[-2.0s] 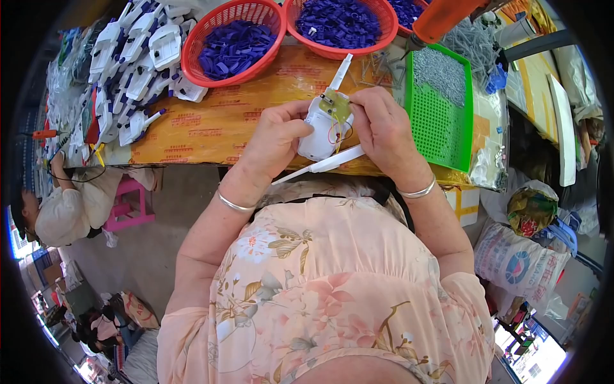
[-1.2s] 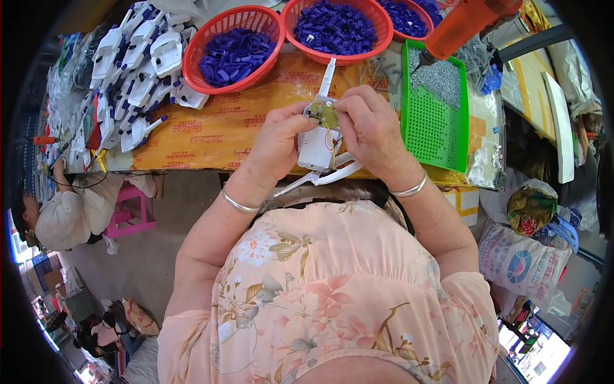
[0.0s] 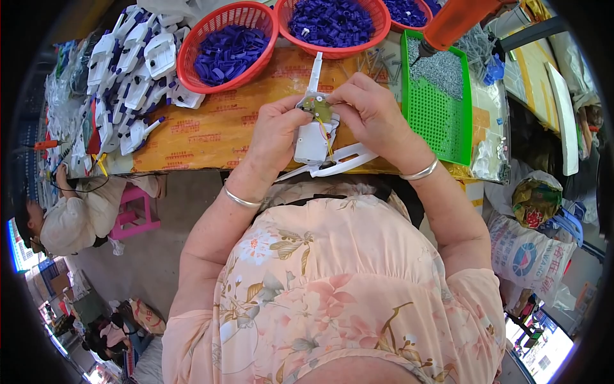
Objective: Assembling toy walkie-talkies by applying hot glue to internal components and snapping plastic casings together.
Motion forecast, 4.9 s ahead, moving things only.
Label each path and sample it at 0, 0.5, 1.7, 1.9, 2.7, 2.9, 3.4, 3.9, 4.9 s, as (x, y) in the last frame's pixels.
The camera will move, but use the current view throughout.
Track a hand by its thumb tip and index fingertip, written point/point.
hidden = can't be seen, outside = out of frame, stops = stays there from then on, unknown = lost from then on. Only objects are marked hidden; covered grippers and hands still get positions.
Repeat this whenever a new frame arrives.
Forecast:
white walkie-talkie back casing with circuit board: (314, 130) (313, 128) (314, 125) (317, 128) (317, 129) (318, 129) (327, 131) stops
orange electric screwdriver: (459, 18) (453, 5) (514, 81) (518, 99) (517, 107) (517, 109) (516, 93) (424, 43) (417, 47)
left hand: (309, 117)/(323, 99) (306, 119)/(320, 102) (314, 109)/(321, 100) (319, 113)/(324, 104) (318, 114)/(324, 106) (318, 114)/(324, 105) (328, 116)/(333, 105) stops
right hand: (339, 109)/(338, 102) (495, 14)/outside (490, 82)/(491, 71) (486, 87)/(493, 88) (486, 92)/(494, 102) (487, 95)/(494, 101) (471, 80)/(471, 65) (346, 66)/(367, 50) (342, 67)/(357, 57)

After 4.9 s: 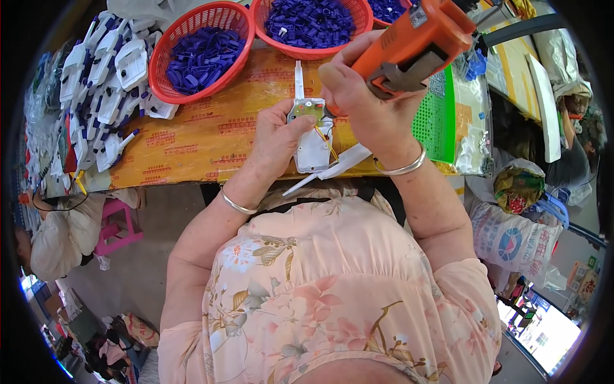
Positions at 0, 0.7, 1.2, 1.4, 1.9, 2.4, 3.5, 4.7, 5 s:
white walkie-talkie back casing with circuit board: (312, 135) (308, 131) (304, 130) (305, 132) (301, 132) (301, 133) (298, 129) (302, 125) (302, 126)
white walkie-talkie front cover with speaker: (340, 164) (340, 164) (330, 159) (335, 162) (332, 159) (321, 166) (324, 154) (310, 177) (310, 177)
orange electric screwdriver: (408, 50) (439, 28) (445, 9) stops
left hand: (313, 119)/(318, 107) (302, 118)/(317, 103) (290, 129)/(309, 100) (291, 134)/(311, 103) (291, 132)/(305, 102) (295, 130)/(309, 102) (296, 120)/(301, 102) (294, 120)/(297, 108) (292, 115)/(296, 106)
right hand: (326, 72)/(344, 60) (432, 72)/(475, 41) (355, 168)/(339, 137) (346, 158)/(343, 127) (352, 126)/(346, 116) (333, 145)/(319, 134) (353, 160)/(324, 137) (305, 139)/(307, 97) (306, 139)/(306, 96)

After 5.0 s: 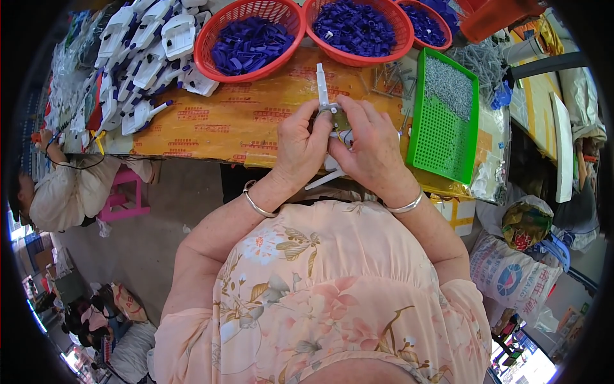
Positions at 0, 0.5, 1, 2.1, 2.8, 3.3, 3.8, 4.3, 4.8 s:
white walkie-talkie back casing with circuit board: (335, 126) (334, 126) (338, 133) (346, 139) (342, 137) (341, 137) (315, 135) (323, 143) (327, 152)
white walkie-talkie front cover with speaker: (334, 176) (334, 176) (334, 176) (334, 176) (334, 176) (334, 176) (334, 176) (334, 176) (351, 174)
left hand: (327, 114)/(332, 107) (323, 119)/(329, 107) (327, 123)/(336, 104) (336, 128)/(350, 107) (333, 110)/(340, 107) (332, 107)/(337, 107) (303, 101)/(306, 108) (309, 112)/(314, 116) (320, 106)/(331, 109)
right hand: (336, 139)/(343, 99) (335, 138)/(342, 97) (350, 124)/(345, 102) (349, 109)/(356, 115) (348, 103)/(347, 110) (346, 104)/(348, 110) (386, 89)/(386, 87) (367, 93)/(371, 92) (343, 109)/(339, 109)

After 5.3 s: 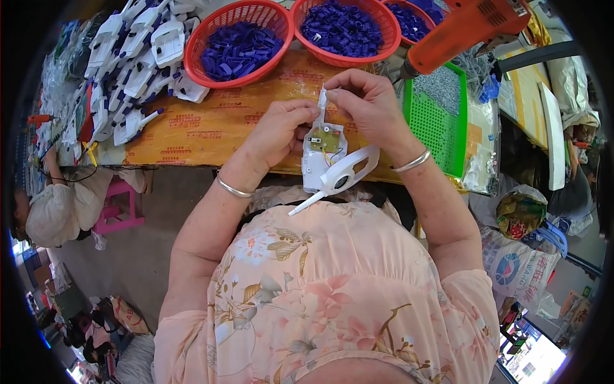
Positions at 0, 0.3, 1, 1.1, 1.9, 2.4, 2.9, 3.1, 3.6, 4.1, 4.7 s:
white walkie-talkie front cover with speaker: (344, 173) (347, 171) (351, 172) (351, 172) (351, 172) (350, 171) (350, 168) (352, 167) (357, 168) (349, 168) (348, 169)
orange electric screwdriver: (463, 32) (463, 32) (463, 32) (463, 32) (463, 32) (463, 32) (463, 32) (463, 32) (505, 68) (515, 119) (510, 127)
left hand: (316, 109)/(324, 112) (317, 110)/(326, 113) (318, 112)/(328, 116) (318, 113)/(328, 118) (317, 109)/(328, 116) (320, 117)/(328, 118) (317, 120)/(325, 124) (318, 120)/(326, 126) (322, 121)/(327, 131) (307, 117)/(315, 122) (303, 117)/(311, 123)
right hand: (330, 95)/(327, 94) (325, 103)/(326, 98) (325, 101)/(326, 97) (324, 101)/(325, 97) (325, 107)/(324, 103) (321, 107)/(322, 103) (424, 71)/(459, 57) (506, 29)/(524, 18) (507, 82)/(480, 31) (495, 109)/(493, 108) (489, 112)/(492, 113)

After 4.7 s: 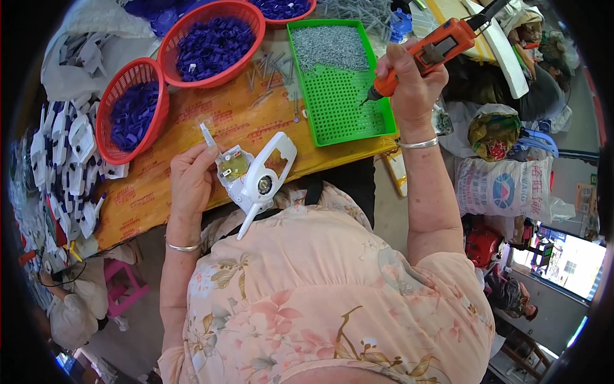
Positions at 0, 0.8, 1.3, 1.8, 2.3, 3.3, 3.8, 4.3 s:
white walkie-talkie back casing with circuit board: (236, 174) (242, 175) (250, 175) (248, 174) (249, 175) (242, 185) (241, 186) (209, 173)
white walkie-talkie front cover with speaker: (266, 179) (272, 175) (277, 179) (276, 177) (276, 176) (281, 177) (279, 172) (243, 172)
orange electric screwdriver: (427, 54) (427, 50) (232, 77) (235, 71) (242, 67) (237, 86) outside outside
left hand: (211, 147)/(222, 148) (218, 147)/(227, 150) (227, 140)/(236, 141) (227, 138)/(238, 138) (226, 138)/(235, 140) (230, 142)/(239, 145) (228, 170)/(237, 151) (206, 167)/(208, 145)
right hand: (390, 49)/(397, 49) (373, 46)/(382, 42) (175, 163)/(191, 108) (173, 155)/(193, 105) (173, 153)/(194, 108) (174, 169)/(188, 136) (299, 164)/(265, 135) (259, 173)/(238, 136)

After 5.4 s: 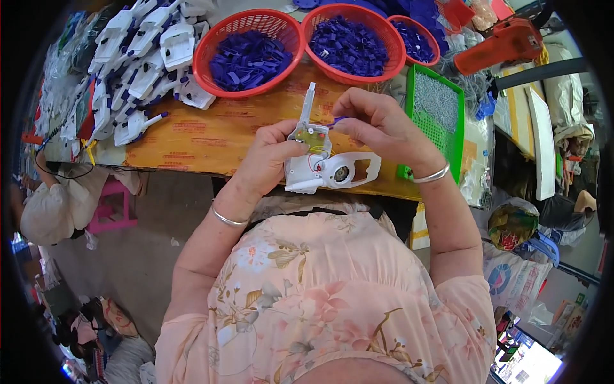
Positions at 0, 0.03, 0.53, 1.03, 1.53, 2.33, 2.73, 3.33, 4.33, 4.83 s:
white walkie-talkie back casing with circuit board: (308, 155) (309, 155) (316, 160) (316, 166) (307, 162) (315, 158) (333, 143) (313, 169) (326, 125) (333, 155)
white walkie-talkie front cover with speaker: (344, 172) (344, 172) (344, 172) (344, 172) (347, 173) (336, 169) (358, 160) (353, 202) (339, 164) (371, 138)
small blue plastic button: (338, 121) (338, 122) (340, 136) (335, 142) (322, 128) (333, 120) (347, 105) (346, 143) (331, 103) (334, 118)
left hand: (307, 149)/(319, 128) (309, 150)/(321, 129) (319, 154)/(333, 134) (319, 157)/(332, 138) (306, 147)/(320, 134) (319, 140)/(333, 126) (333, 126)/(347, 111) (325, 156)/(344, 138) (327, 121)/(331, 116) (339, 147)/(342, 132)
right hand: (341, 121)/(338, 119) (341, 124)/(338, 122) (343, 127)/(338, 127) (338, 135)/(333, 133) (362, 180)/(352, 149) (353, 187)/(346, 148) (357, 160)/(360, 127) (368, 194)/(353, 118) (328, 196)/(340, 137) (367, 136)/(367, 119)

